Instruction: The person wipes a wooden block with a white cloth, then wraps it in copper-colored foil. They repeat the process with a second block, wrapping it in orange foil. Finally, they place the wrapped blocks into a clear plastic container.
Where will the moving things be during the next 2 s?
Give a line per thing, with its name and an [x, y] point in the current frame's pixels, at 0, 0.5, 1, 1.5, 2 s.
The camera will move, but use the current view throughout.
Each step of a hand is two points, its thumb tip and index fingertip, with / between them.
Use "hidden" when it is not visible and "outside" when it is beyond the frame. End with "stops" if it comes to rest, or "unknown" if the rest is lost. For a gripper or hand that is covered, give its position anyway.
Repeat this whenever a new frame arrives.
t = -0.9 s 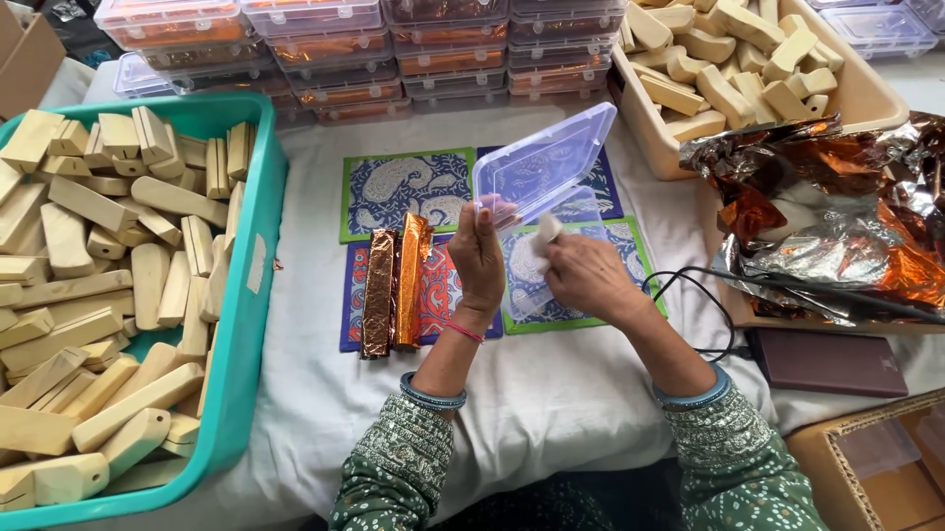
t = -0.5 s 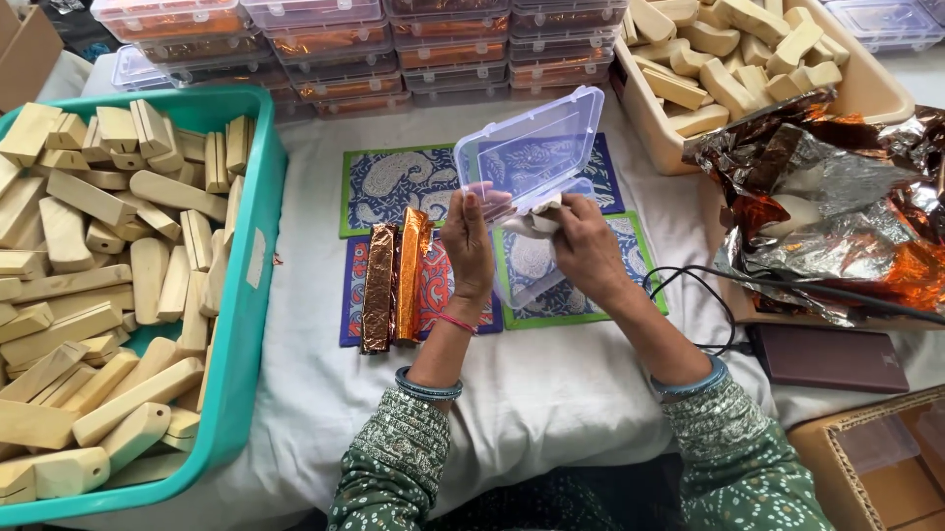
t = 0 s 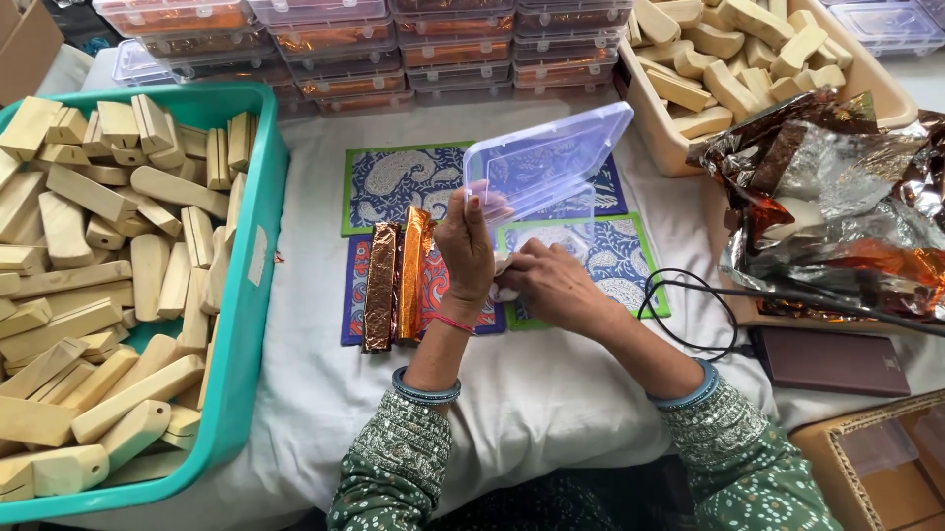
white cloth: [508, 271] [555, 202] [516, 253] [641, 190] [664, 196]
left hand: [476, 197]/[487, 186] [482, 200]/[493, 191] [479, 204]/[489, 195] [455, 193]/[478, 187] [497, 201]/[463, 155]
right hand: [528, 289]/[509, 285] [562, 231]/[561, 213] [523, 281]/[526, 277] [666, 195]/[658, 196] [595, 217]/[595, 212]

